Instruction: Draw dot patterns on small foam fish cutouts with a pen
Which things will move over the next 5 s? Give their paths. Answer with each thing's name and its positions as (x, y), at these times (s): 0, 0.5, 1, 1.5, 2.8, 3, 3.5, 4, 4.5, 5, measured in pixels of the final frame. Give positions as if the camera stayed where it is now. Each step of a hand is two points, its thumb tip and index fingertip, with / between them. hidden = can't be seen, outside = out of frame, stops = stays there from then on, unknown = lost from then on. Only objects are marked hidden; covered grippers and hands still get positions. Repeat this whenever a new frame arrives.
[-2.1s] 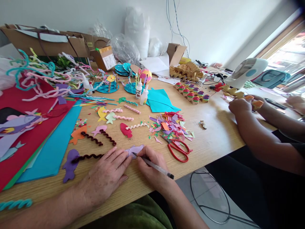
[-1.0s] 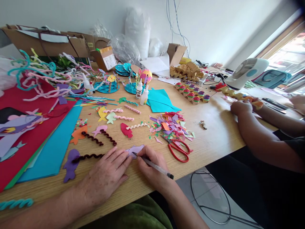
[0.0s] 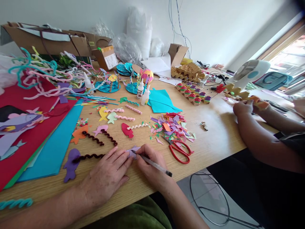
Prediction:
black pen with clear barrel: (152, 163) (159, 168) stops
right hand: (138, 157)/(137, 159) (145, 159)/(143, 162) stops

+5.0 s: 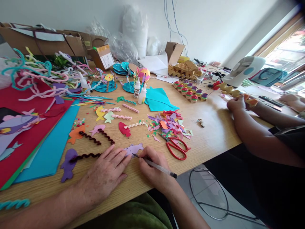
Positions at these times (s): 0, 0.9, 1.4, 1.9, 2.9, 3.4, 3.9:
black pen with clear barrel: (155, 165) (161, 163) (152, 158) (149, 159) (149, 159) (169, 160) (162, 152)
right hand: (143, 159)/(140, 161) (146, 155)/(144, 157) (138, 152)/(137, 154) (135, 154)/(134, 155) (135, 154)/(134, 156) (153, 146)/(151, 149) (160, 151)/(152, 152)

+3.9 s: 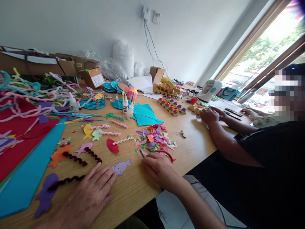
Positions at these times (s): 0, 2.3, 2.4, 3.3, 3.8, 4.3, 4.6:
red pen with translucent barrel: hidden hidden hidden hidden (139, 151) (150, 171) (155, 174)

